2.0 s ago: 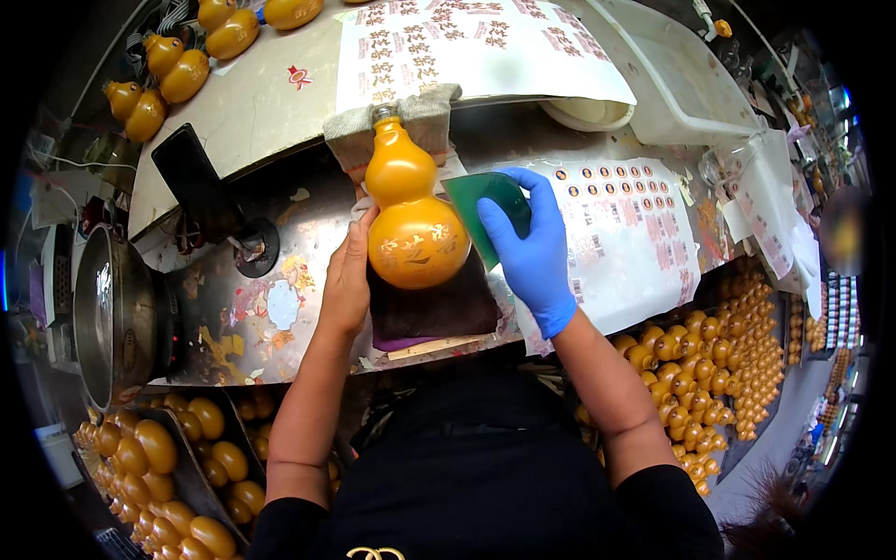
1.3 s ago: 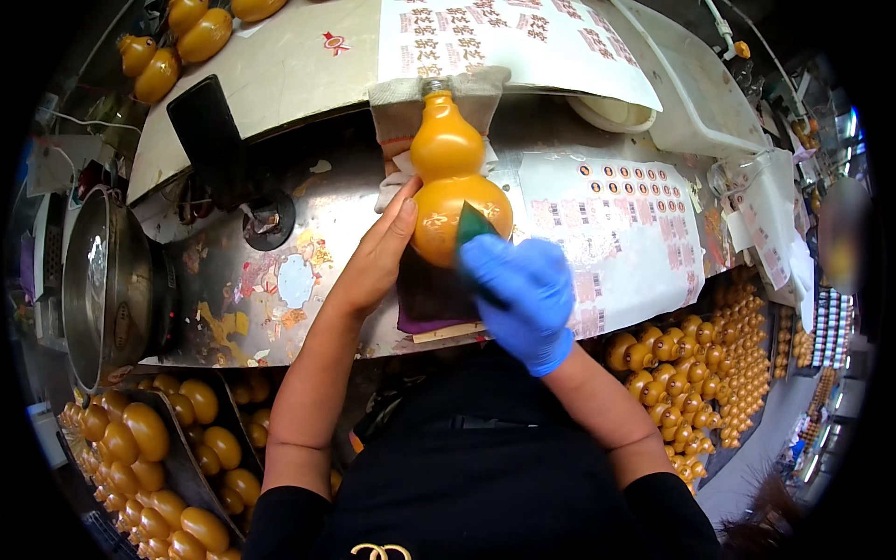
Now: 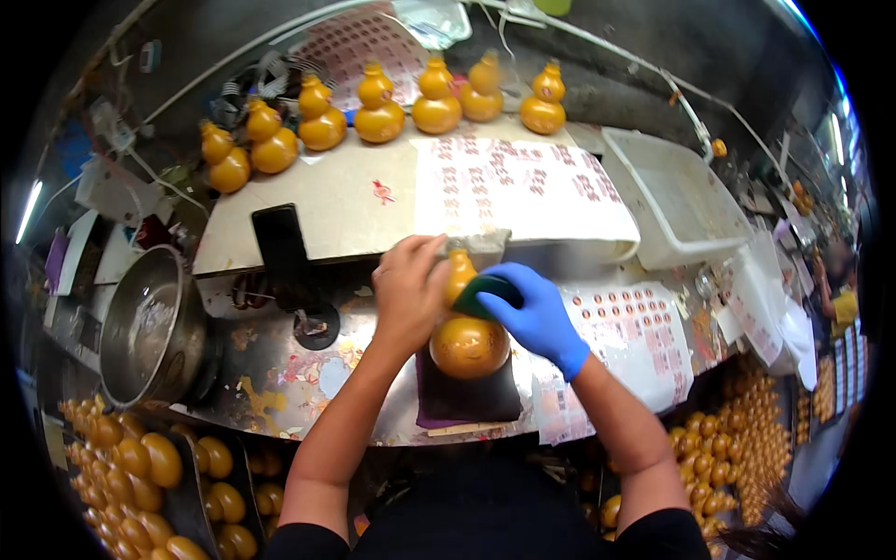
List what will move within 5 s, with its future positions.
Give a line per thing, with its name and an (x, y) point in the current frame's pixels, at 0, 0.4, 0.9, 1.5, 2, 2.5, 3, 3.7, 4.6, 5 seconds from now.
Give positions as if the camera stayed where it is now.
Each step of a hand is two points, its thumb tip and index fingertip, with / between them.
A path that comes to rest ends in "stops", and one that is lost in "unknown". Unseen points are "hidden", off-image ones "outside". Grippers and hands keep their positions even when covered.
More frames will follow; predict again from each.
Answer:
orange gourd-shaped bottle: (466, 325) (466, 351) (380, 143) stops
orange gourd-shaped bottle: (151, 459) (151, 459) (151, 459) (151, 459) (149, 459) (94, 361) (139, 334) (128, 345) (453, 339) (465, 325)
green plastic scraper: (484, 294) (597, 345) (588, 360) (559, 341) (526, 367) (542, 373) (544, 373) (545, 379) (508, 424) (510, 409)
left hand: (444, 270)/(441, 246) (471, 288)/(470, 274) (368, 94)/(367, 83) (202, 320)/(183, 290) (117, 439)/(113, 445) (65, 341)/(62, 337) (132, 330)/(134, 322) (128, 318)/(121, 315) (410, 260)/(412, 242) (466, 381)/(445, 321)
right hand: (493, 297)/(495, 275) (603, 339)/(606, 326) (598, 356)/(600, 344) (578, 339)/(570, 324) (528, 362)/(520, 345) (551, 366)/(542, 350) (553, 370)/(547, 354) (557, 374)/(550, 358) (474, 387)/(489, 317) (477, 367)/(497, 313)

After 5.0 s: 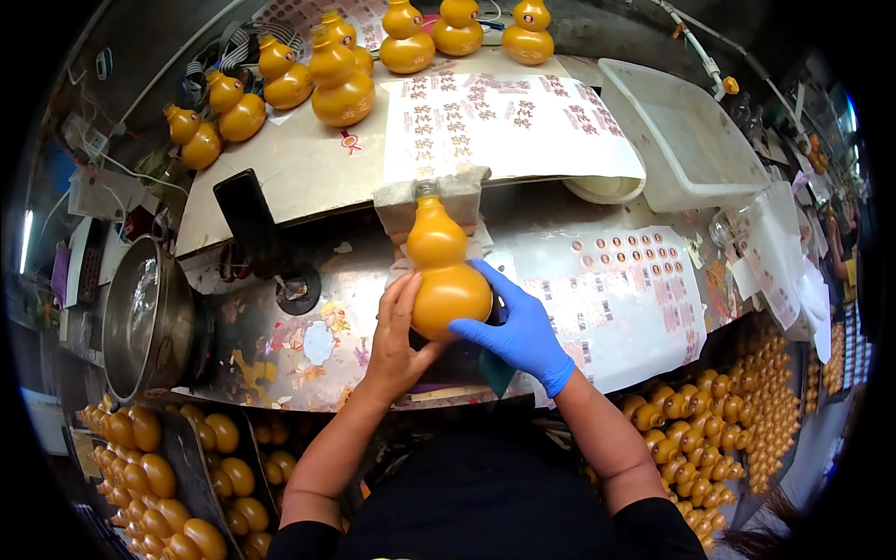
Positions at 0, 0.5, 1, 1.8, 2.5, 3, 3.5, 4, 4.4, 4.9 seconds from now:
green plastic scraper: (496, 371) (576, 388) (623, 416) (652, 385) (621, 406) (631, 380) (533, 291) (530, 351) (514, 362) (512, 373)
clear decal with barcode: (682, 316) (682, 316) (682, 316) (658, 345) (638, 365) (615, 314) (453, 298) (453, 297) (447, 300) (442, 298)
left hand: (450, 339)/(417, 275) (432, 321)/(411, 266) (434, 314)/(405, 262) (453, 330)/(409, 264) (437, 321)/(399, 261) (451, 330)/(405, 266) (451, 332)/(410, 266) (452, 314)/(410, 254) (442, 310)/(412, 255) (446, 324)/(414, 255)
right hand: (456, 325)/(479, 262) (582, 335)/(599, 301) (648, 374)/(647, 372) (666, 334)/(672, 326) (642, 378)/(635, 379) (614, 336)/(617, 330) (460, 303)/(468, 285) (465, 298)/(482, 260) (460, 306)/(470, 275) (459, 321)/(468, 279)

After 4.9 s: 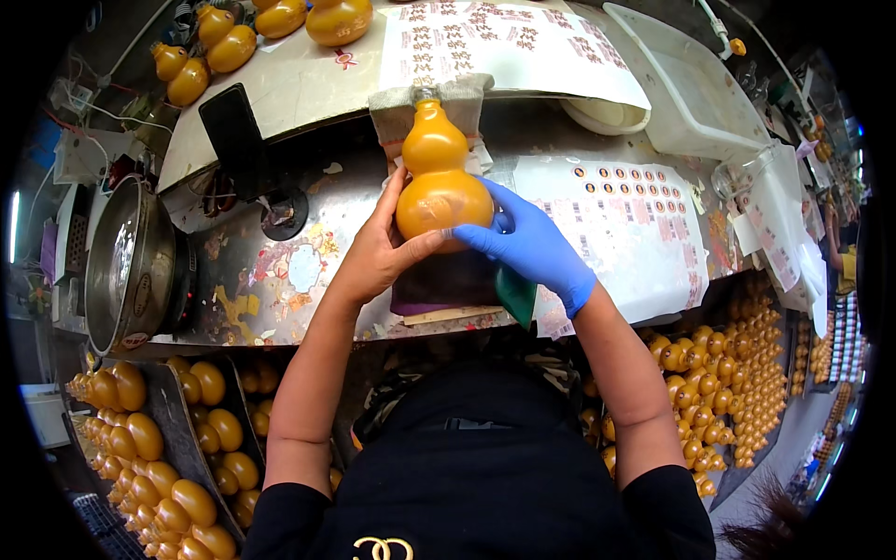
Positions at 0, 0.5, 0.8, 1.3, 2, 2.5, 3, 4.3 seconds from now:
green plastic scraper: (515, 294) (515, 296) (516, 291) (514, 291) (519, 282) (515, 299) (528, 275) (472, 219)
right hand: (460, 230)/(468, 193) (459, 227)/(468, 190) (464, 215)/(468, 190) (463, 200)/(472, 185) (467, 187)/(466, 195) (459, 221)/(477, 185) (472, 183)/(471, 187) (474, 208)/(468, 190)

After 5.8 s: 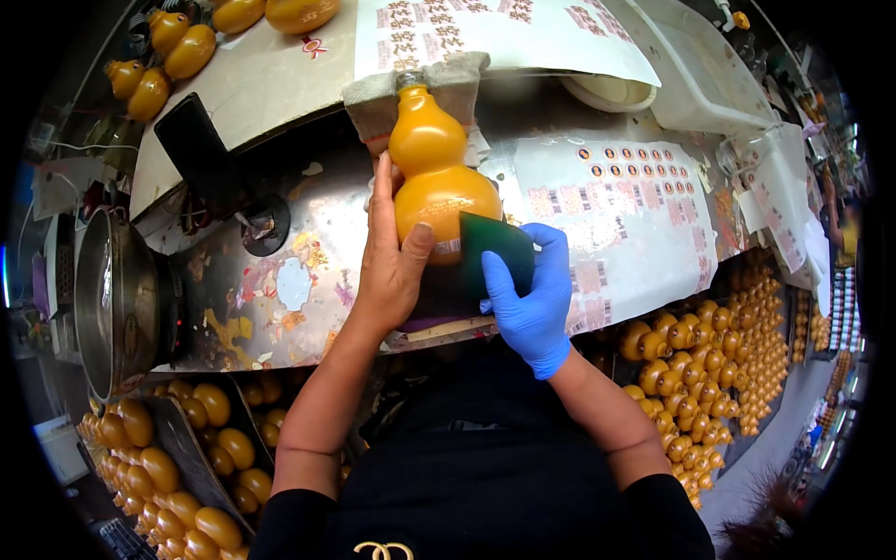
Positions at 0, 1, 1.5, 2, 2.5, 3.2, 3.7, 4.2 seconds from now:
green plastic scraper: (494, 252) (430, 300) (478, 251) (527, 209) (492, 164) (459, 263) (591, 237) (550, 91)
clear decal with barcode: (447, 230) (460, 221) (453, 208) (452, 223) (449, 226) (447, 218) hidden hidden
left hand: (428, 224)/(387, 155) (402, 194)/(407, 158) (416, 205)/(395, 159) (412, 195)/(392, 160) (396, 193)/(393, 160) (386, 191)/(388, 160) (442, 262)/(405, 198) (443, 260)/(396, 189)
right hand: (482, 260)/(512, 234) (442, 303)/(424, 278) (466, 258)/(488, 218) (515, 209)/(525, 177) (486, 176)/(481, 145) (489, 291)/(449, 292) (607, 201)/(582, 211) (533, 41)/(516, 34)

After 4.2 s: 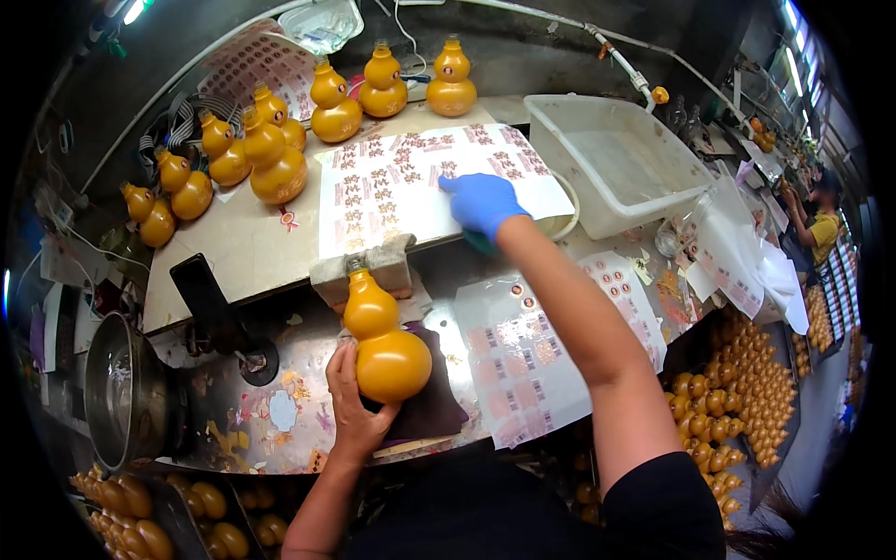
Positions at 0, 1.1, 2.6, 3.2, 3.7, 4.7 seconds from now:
green plastic scraper: (479, 241) (490, 384) (472, 401) (472, 404) (474, 409) (486, 370)
clear decal with calligraphy: (444, 174) (379, 377) (391, 354) stops
left hand: (398, 394)/(353, 345) (406, 397)/(355, 338) (374, 373)/(357, 332) (375, 375)/(356, 334) (377, 378)/(353, 333) (364, 372)/(355, 331)
right hand: (458, 200)/(447, 193) (407, 371)/(414, 365) (412, 350)/(408, 333) (412, 360)/(412, 330) (412, 369)/(414, 330) (500, 316)/(464, 329)

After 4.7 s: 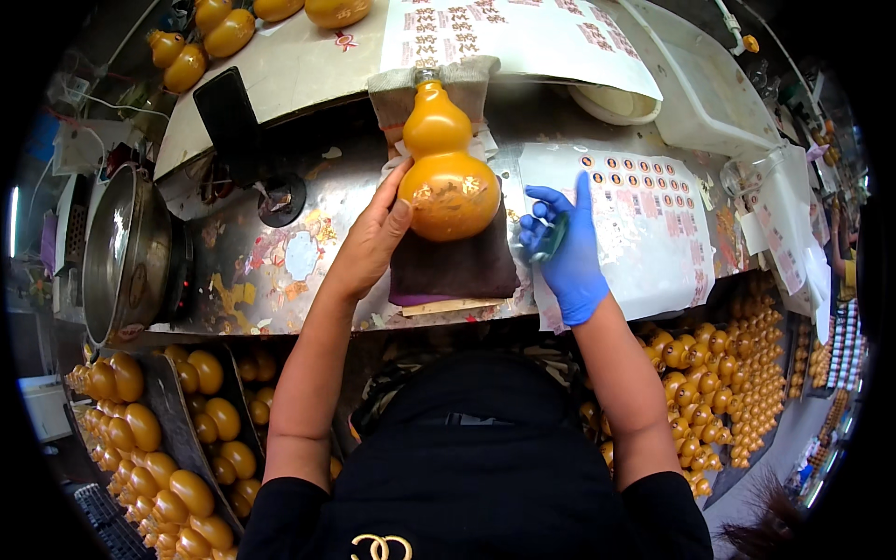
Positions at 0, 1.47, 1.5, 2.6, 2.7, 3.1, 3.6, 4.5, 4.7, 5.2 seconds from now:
green plastic scraper: (547, 238) (428, 245) (413, 257) (528, 255) (521, 255) (524, 252) (516, 263) (516, 258) stops
clear decal with calligraphy: (451, 189) (454, 188) (453, 189) (447, 206) (447, 206) (449, 214) stops
left hand: (415, 203)/(406, 164) (407, 192)/(417, 167) (407, 192)/(418, 168) (402, 186)/(411, 163) (420, 187)/(421, 166) (407, 183)/(420, 171) (403, 190)/(412, 171) (452, 184)/(413, 142) (442, 172)/(418, 146) (414, 182)/(422, 171)
right hand: (574, 180)/(531, 186) (447, 281)/(414, 257) (442, 282)/(407, 259) (484, 175)/(471, 181) (471, 178)/(462, 187) (479, 173)/(463, 189) (479, 186)/(469, 180) (473, 175)/(463, 189) (474, 173)/(464, 188) (491, 176)/(475, 199)

